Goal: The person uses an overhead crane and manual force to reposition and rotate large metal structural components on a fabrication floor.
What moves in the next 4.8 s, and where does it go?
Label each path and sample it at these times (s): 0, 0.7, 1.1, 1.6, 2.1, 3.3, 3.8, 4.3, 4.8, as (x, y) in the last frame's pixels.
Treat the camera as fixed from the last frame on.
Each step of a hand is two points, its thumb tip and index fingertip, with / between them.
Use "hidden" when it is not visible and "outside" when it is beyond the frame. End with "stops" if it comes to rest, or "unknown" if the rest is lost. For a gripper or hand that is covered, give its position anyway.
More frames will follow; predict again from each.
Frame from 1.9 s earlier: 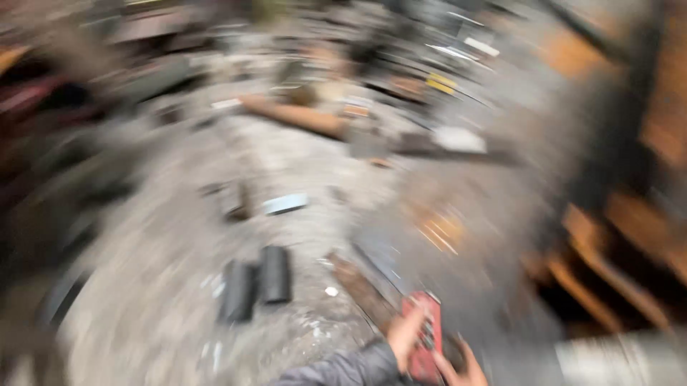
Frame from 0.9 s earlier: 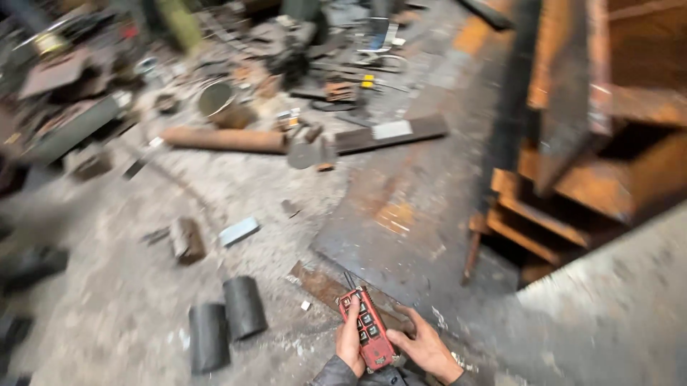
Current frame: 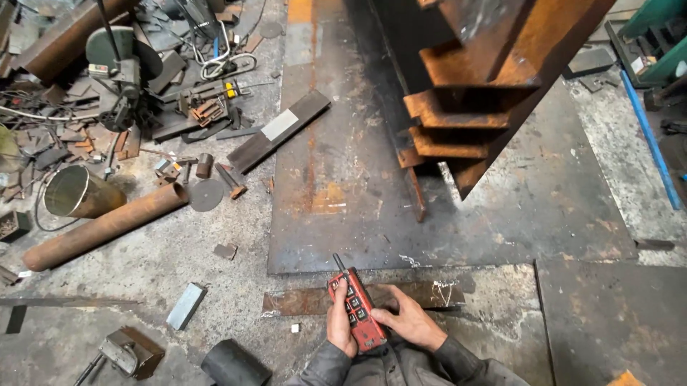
red crane remote control: (357, 311) (360, 308) (376, 305) (395, 296) (395, 280) (358, 251) (269, 175) (270, 139) (257, 71)
small dark metal piece: (383, 299) (386, 298) (404, 294) (428, 288) (444, 285) (409, 231) (341, 155) (327, 123) (322, 41)
left hand: (340, 283)/(357, 290) (345, 280)/(360, 286) (360, 276)/(374, 282) (379, 271)/(392, 275) (387, 263)/(395, 266) (340, 240)/(354, 241) (253, 166)/(266, 170) (251, 129)/(264, 133) (239, 62)/(254, 67)
right hand: (373, 313)/(376, 287) (375, 310)/(376, 288) (394, 304)/(394, 282) (419, 298)/(416, 277) (433, 292)/(427, 272) (399, 234)/(396, 229) (333, 156)/(334, 160) (317, 117)/(320, 126) (315, 33)/(318, 43)

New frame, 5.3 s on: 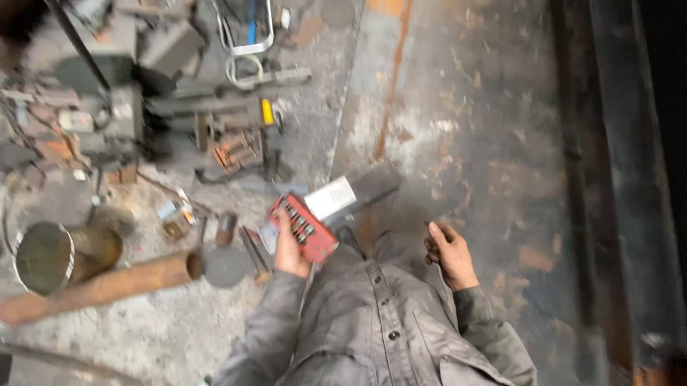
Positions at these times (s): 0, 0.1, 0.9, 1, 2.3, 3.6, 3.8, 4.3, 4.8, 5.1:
red crane remote control: (304, 227) (282, 228) (402, 102) (413, 105) outside outside outside outside outside outside
small dark metal piece: (435, 242) (428, 223) (511, 334) (497, 268) outside outside outside outside outside outside
left hand: (279, 213)/(298, 208) (254, 214)/(271, 207) (384, 70)/(398, 78) (399, 77)/(411, 87) outside outside outside outside outside outside
right hand: (433, 228)/(427, 225) (423, 206)/(419, 206) (530, 302)/(515, 311) (505, 248)/(498, 256) outside outside outside outside outside outside

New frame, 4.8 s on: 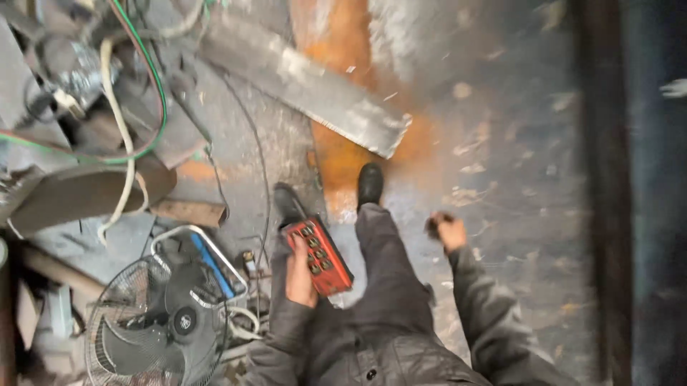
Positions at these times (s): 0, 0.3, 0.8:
red crane remote control: (319, 256) (320, 259) (306, 218)
small dark metal piece: (436, 225) (409, 176) hidden
long shiny steel plate: (306, 86) (306, 86) (330, 104)
left hand: (295, 242)/(316, 238) (303, 240)/(313, 242) (295, 209)/(306, 212)
right hand: (433, 215)/(430, 221) (407, 164)/(406, 166) (403, 137)/(402, 140)

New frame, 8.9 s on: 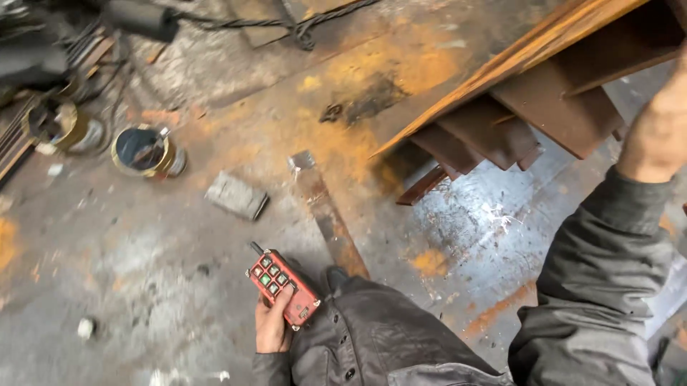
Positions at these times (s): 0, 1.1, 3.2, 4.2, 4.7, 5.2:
red crane remote control: (283, 288) (281, 29) outside outside outside outside
left hand: (287, 289)/(280, 276) (282, 26)/(287, 30) outside outside outside outside

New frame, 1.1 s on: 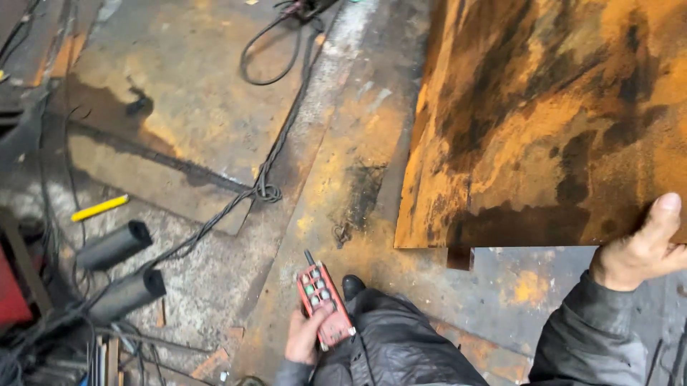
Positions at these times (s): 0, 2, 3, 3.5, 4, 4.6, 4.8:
red crane remote control: (325, 306) (274, 194) (262, 190) (267, 199) (274, 202) (253, 209) (250, 221)
large rusty steel girder: (547, 129) (391, 121) (352, 101) (391, 124) (413, 134) (398, 131) (410, 135)
left hand: (327, 306)/(326, 296) (272, 175)/(280, 182) (264, 174)/(271, 179) (271, 184)/(277, 189) (279, 186)/(285, 190) (254, 192)/(262, 198) (249, 203)/(257, 209)
right hand: (669, 197)/(667, 166) (430, 179)/(441, 174) (388, 105)/(411, 97) (405, 153)/(439, 154) (429, 168)/(454, 166) (375, 158)/(391, 158) (366, 172)/(373, 171)

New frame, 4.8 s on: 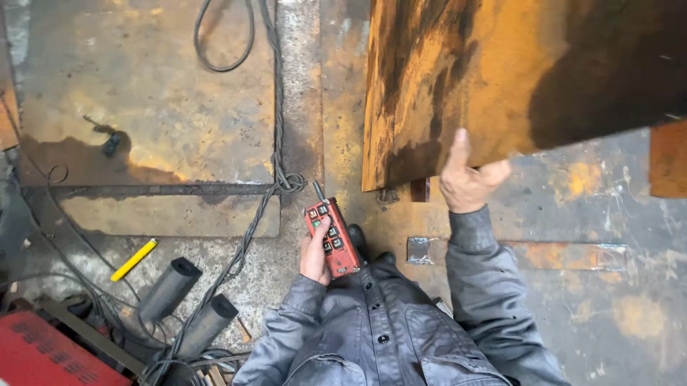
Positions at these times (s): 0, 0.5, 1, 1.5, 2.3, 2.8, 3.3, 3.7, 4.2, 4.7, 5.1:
red crane remote control: (333, 238) (315, 276) (293, 264) (314, 253) (324, 242) (322, 237) (327, 226) (316, 219) (310, 217) stops
large rusty steel girder: (505, 80) (448, 80) (409, 100) (464, 84) (497, 72) (498, 56) (514, 32) (494, 50) (493, 55) (484, 63) (482, 72)
left hand: (324, 220)/(333, 221) (302, 261)/(313, 258) (280, 248)/(292, 246) (305, 234)/(315, 235) (322, 223)/(329, 227) (322, 218)/(330, 224) (326, 205)/(334, 211) (315, 200)/(324, 206) (308, 197)/(317, 203) stops
right hand: (457, 142)/(463, 138) (360, 128)/(400, 93) (357, 131)/(384, 96) (422, 146)/(436, 134) (506, 146)/(517, 132) (542, 135)/(559, 117) (552, 132)/(566, 117) (540, 135)/(554, 120) (533, 137)/(546, 123) (524, 139)/(537, 124) (510, 140)/(519, 128)

